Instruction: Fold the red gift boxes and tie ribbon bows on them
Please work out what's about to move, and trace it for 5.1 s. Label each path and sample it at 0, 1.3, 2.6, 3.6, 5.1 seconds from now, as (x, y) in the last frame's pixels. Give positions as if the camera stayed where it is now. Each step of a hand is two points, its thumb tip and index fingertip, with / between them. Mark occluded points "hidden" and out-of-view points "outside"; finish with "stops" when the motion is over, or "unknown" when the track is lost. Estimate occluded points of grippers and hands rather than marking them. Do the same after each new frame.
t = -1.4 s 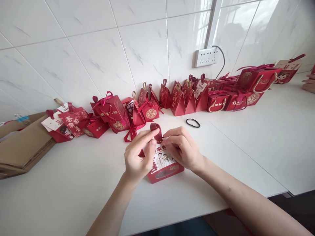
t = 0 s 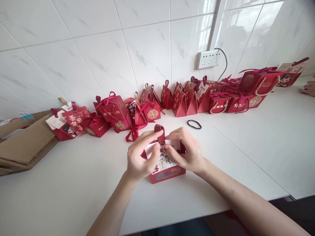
red window gift box with wedding couple card: (164, 161) (163, 161) (164, 161) (163, 161) (159, 136)
left hand: (157, 144)/(164, 131) (159, 143)/(160, 141) (159, 144)/(165, 137) (159, 143)/(165, 137) (133, 129)/(133, 125)
right hand: (166, 145)/(166, 142) (165, 145)/(164, 143) (167, 143)/(165, 143) (167, 143)/(166, 144) (166, 133)/(164, 130)

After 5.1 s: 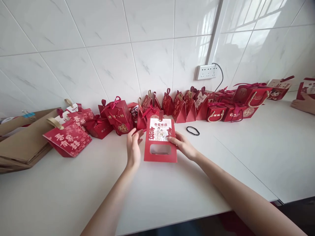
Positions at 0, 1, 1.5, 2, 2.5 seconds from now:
red window gift box with wedding couple card: (160, 140) (168, 134) (172, 139) (157, 124) (168, 127)
left hand: (136, 132)/(137, 128) (163, 148)/(152, 128) (163, 151)/(152, 133) (154, 142)/(140, 130) (159, 144)/(161, 133)
right hand: (167, 137)/(165, 133) (181, 126)/(167, 130) (188, 124)/(172, 130) (185, 124)/(173, 133) (182, 130)/(176, 123)

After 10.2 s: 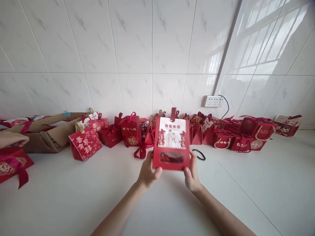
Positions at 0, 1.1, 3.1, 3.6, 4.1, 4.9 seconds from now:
red window gift box with wedding couple card: (172, 144) (225, 195) hidden hidden hidden hidden
red floral gift box with gold ribbon loop: (86, 144) (86, 144) (86, 144) (84, 146) (142, 179) (170, 168)
left hand: (161, 165)/(159, 155) outside/(197, 187) (104, 167)/(97, 156) (84, 158)/(77, 156) (132, 194)/(128, 176) (168, 156)/(166, 158)
right hand: (186, 166)/(184, 149) (247, 205)/(210, 184) unknown

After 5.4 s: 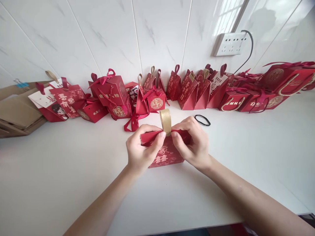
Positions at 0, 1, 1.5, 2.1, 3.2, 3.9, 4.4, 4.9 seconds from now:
red floral gift box with gold ribbon loop: (165, 149) (169, 151) (167, 152) (167, 152) (163, 156) (162, 158) (163, 157) (158, 159)
left hand: (163, 132)/(161, 134) (162, 132)/(163, 135) (162, 132)/(162, 134) (162, 132)/(163, 133) (165, 134)/(164, 137) (166, 134)/(165, 137) (165, 134)/(165, 136) (168, 136)/(164, 138)

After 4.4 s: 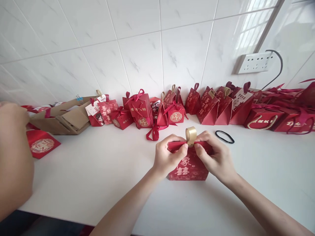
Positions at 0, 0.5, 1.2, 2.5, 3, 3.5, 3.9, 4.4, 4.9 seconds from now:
red floral gift box with gold ribbon loop: (188, 162) (189, 163) (190, 164) (196, 139) (189, 135) (186, 138) (190, 130) (190, 126) (189, 130)
left hand: (187, 144)/(187, 147) (190, 147)/(186, 148) (190, 146)/(187, 148) (185, 145)/(181, 132) (187, 152)/(187, 133) (191, 148)/(174, 122) (166, 129)/(167, 123) (187, 144)/(170, 123) (177, 143)/(185, 135)
right hand: (197, 143)/(195, 147) (196, 145)/(195, 147) (196, 146)/(196, 147) (217, 124)/(214, 125) (195, 131)/(188, 131) (193, 143)/(192, 137) (196, 137)/(194, 130) (211, 127)/(198, 128) (213, 124)/(193, 123)

